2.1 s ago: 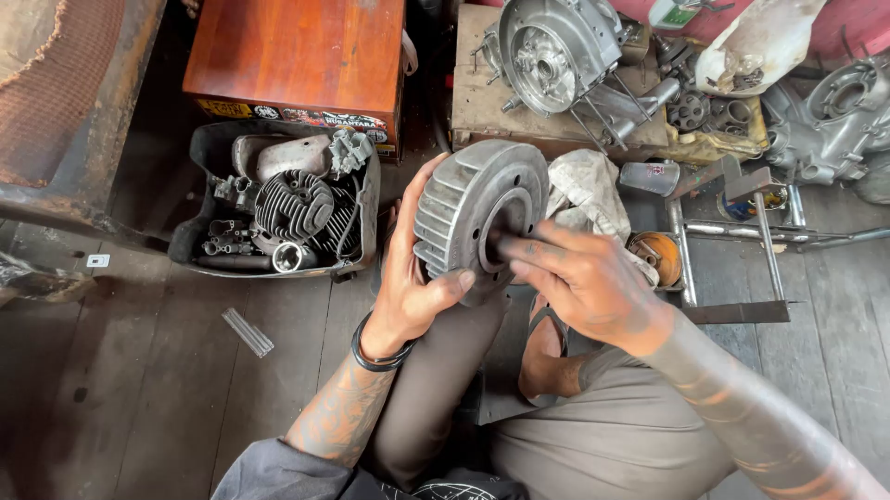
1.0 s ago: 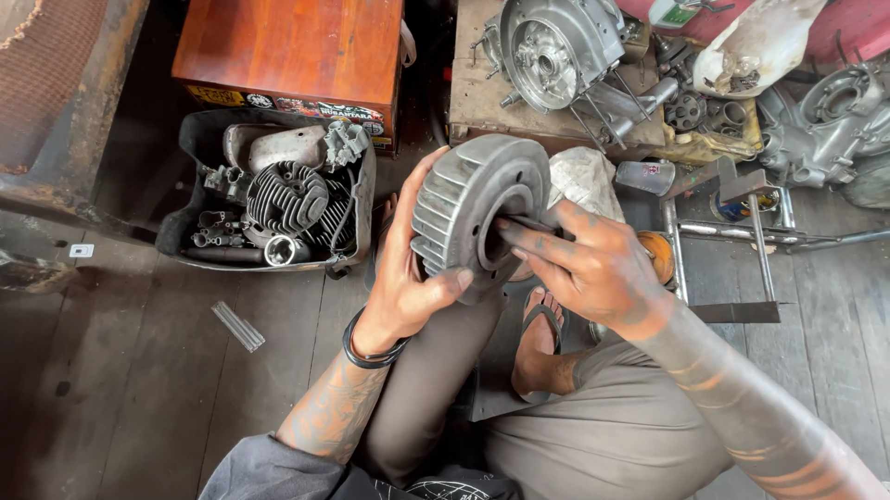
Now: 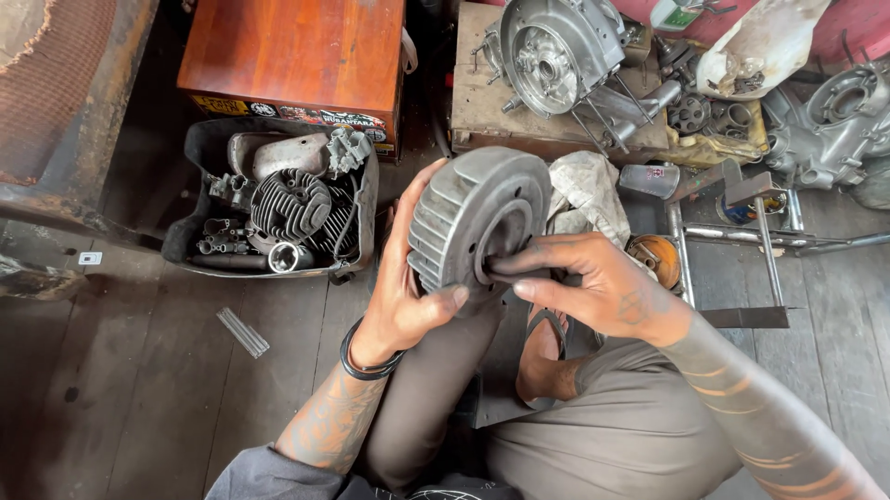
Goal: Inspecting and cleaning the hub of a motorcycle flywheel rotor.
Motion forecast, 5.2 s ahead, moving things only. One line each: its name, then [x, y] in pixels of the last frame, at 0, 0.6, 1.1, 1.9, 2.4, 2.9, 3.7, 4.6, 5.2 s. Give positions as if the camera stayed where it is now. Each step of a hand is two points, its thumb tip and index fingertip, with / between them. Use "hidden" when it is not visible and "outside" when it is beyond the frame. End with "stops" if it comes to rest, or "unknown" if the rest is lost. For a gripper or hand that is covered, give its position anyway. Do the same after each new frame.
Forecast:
dark folded sandpaper strip: [512, 276] [526, 233] [529, 238] [517, 235] [498, 257] [504, 272] [503, 256] [512, 253] [522, 237]
right hand: [519, 286]/[495, 266] [533, 262]/[513, 245] [526, 265]/[506, 251] [519, 266]/[492, 243] [524, 280]/[498, 264] [526, 279]/[496, 265] [525, 274]/[500, 252] [531, 274]/[512, 267] [533, 264]/[514, 255]

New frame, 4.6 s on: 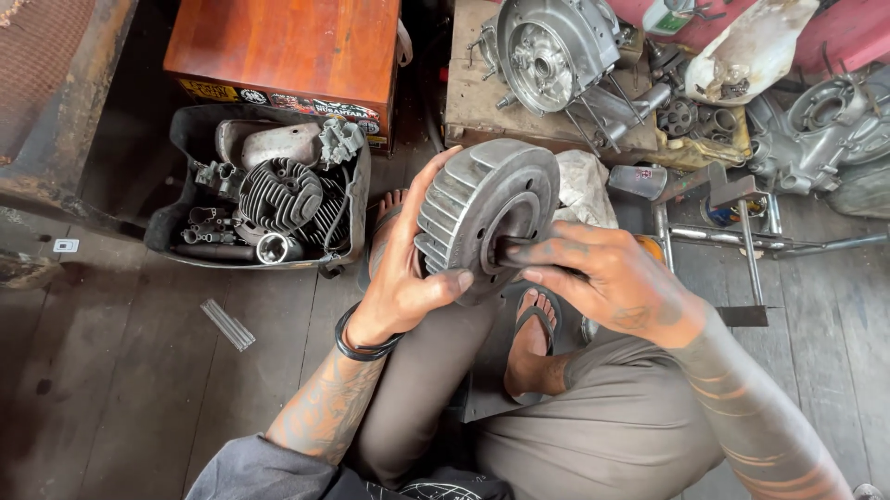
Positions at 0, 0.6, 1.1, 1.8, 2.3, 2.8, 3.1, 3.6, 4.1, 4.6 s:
finned metal flywheel rotor: [487, 219] [489, 217] [488, 219] [478, 215] stops
dark folded sandpaper strip: [512, 243] [522, 228] [512, 245] [508, 234] [504, 243] [502, 248] [499, 244] [498, 234] [495, 262] [497, 261]
right hand: [530, 265]/[511, 257] [531, 255]/[512, 246] [524, 260]/[504, 257] [517, 262]/[501, 254] [523, 266]/[507, 260] [523, 261]/[506, 247] [521, 265]/[506, 248] [520, 260]/[497, 242] [524, 276]/[495, 256] [502, 273]/[486, 248]

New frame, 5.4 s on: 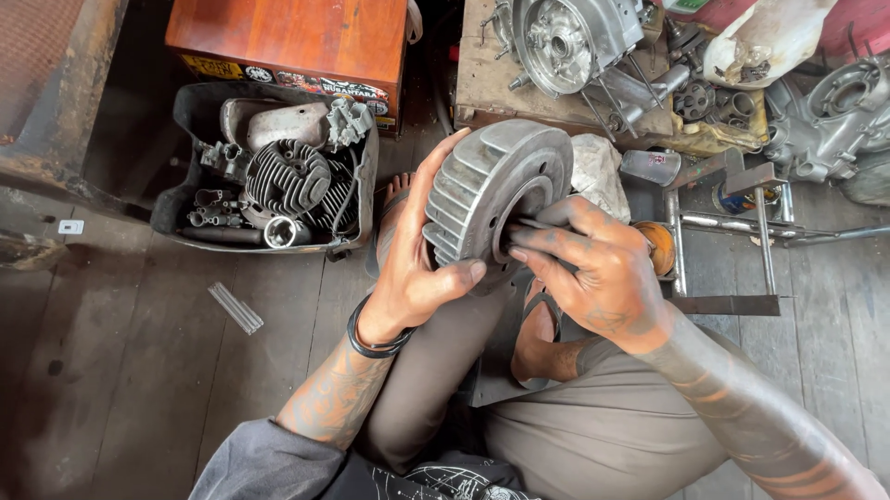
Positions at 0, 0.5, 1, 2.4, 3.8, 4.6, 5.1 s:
finned metal flywheel rotor: [498, 203] [505, 205] [505, 203] [546, 210] [546, 210] [544, 210] [537, 203]
dark folded sandpaper strip: [528, 224] [533, 238] [519, 243] [561, 238] [546, 249] [547, 247] [561, 239]
left hand: [479, 269]/[462, 127] [486, 277]/[468, 131] [482, 275]/[466, 133] [536, 271]/[508, 144] [531, 281]/[512, 141] [528, 282]/[509, 141] [524, 269]/[501, 135]
right hand: [522, 247]/[506, 229] [542, 259]/[521, 248] [550, 250]/[532, 236] [570, 251]/[571, 233] [564, 270]/[565, 268] [564, 249]/[562, 211] [563, 257]/[598, 188]

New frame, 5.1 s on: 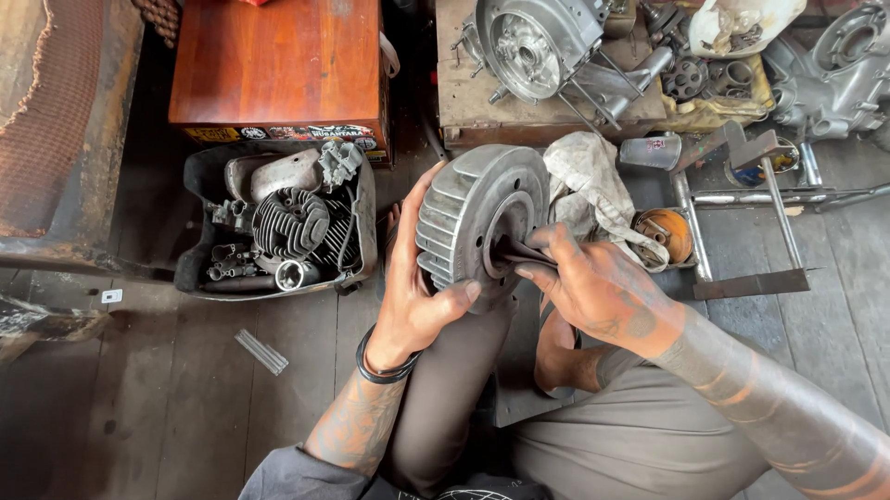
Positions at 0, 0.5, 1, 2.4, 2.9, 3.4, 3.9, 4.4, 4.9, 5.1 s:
dark folded sandpaper strip: [523, 253] [513, 251] [523, 248] [510, 249] [525, 249] [519, 240] [514, 253] [510, 262] [499, 246] [511, 275]
left hand: [478, 291]/[440, 165] [468, 294]/[432, 165] [462, 293]/[425, 164] [484, 296]/[443, 170] [488, 292]/[444, 170] [482, 288]/[441, 166] [487, 290]/[450, 165] [481, 295]/[441, 167] [466, 295]/[423, 169] [465, 306]/[424, 176]
right hand: [534, 269]/[545, 199] [527, 257]/[517, 230] [539, 251]/[527, 239] [525, 250]/[512, 244] [529, 254]/[527, 254] [523, 244]/[518, 243] [539, 269]/[523, 261] [538, 275]/[513, 266] [543, 261]/[514, 255] [524, 286]/[507, 274]

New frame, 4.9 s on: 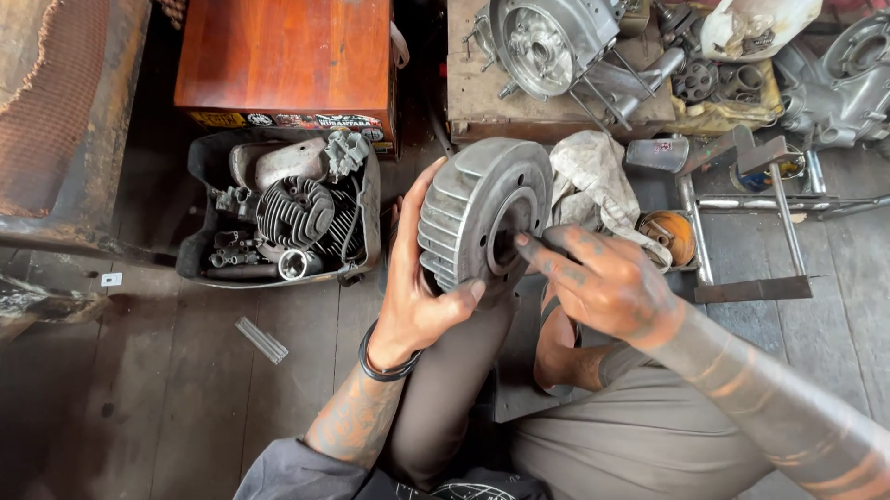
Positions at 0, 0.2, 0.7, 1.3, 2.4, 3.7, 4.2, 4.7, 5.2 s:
finned metal flywheel rotor: [485, 219] [483, 226] [484, 224] [489, 224] [505, 224] [481, 227] [476, 218] stops
dark folded sandpaper strip: [512, 242] [523, 271] [514, 243] [522, 263] [536, 262] [516, 265] [520, 236] [513, 255] [504, 251]
left hand: [480, 290]/[440, 160] [479, 300]/[441, 168] [482, 300]/[437, 170] [487, 297]/[439, 169] [500, 283]/[461, 170] [475, 289]/[433, 176] [484, 283]/[431, 172] [483, 285]/[432, 175] [476, 284]/[426, 172]
right hand: [556, 258]/[527, 251] [535, 282]/[519, 270] [555, 256]/[528, 253] [543, 281]/[523, 272] [558, 279]/[565, 260] [535, 278]/[535, 280] [540, 255]/[552, 251] [533, 264]/[528, 242] [529, 268]/[515, 257]

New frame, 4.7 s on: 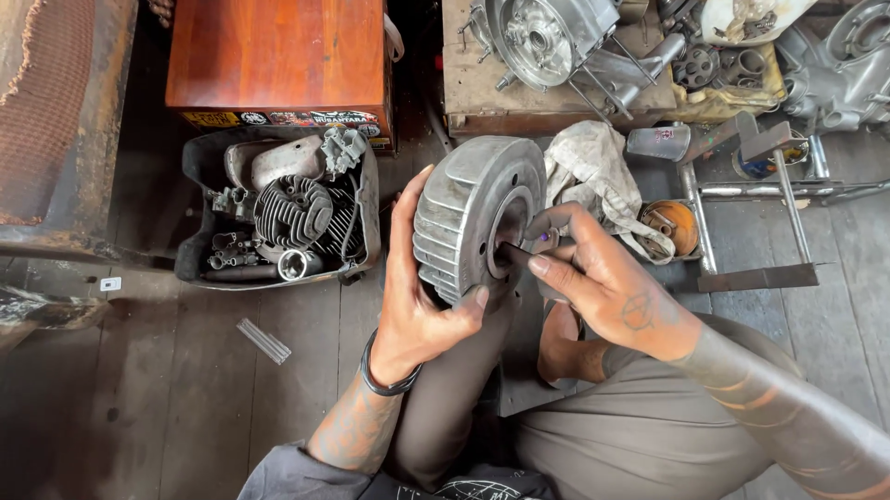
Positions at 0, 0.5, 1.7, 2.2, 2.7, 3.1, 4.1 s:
dark folded sandpaper strip: [516, 254] [507, 250] [501, 257] [501, 240] [514, 268] [510, 268] [512, 239]
right hand: [538, 262]/[531, 240] [533, 266]/[519, 255] [532, 284]/[509, 262] [540, 258]/[519, 249] [523, 284]/[510, 268] [539, 287]/[513, 265] [560, 258]/[521, 253]

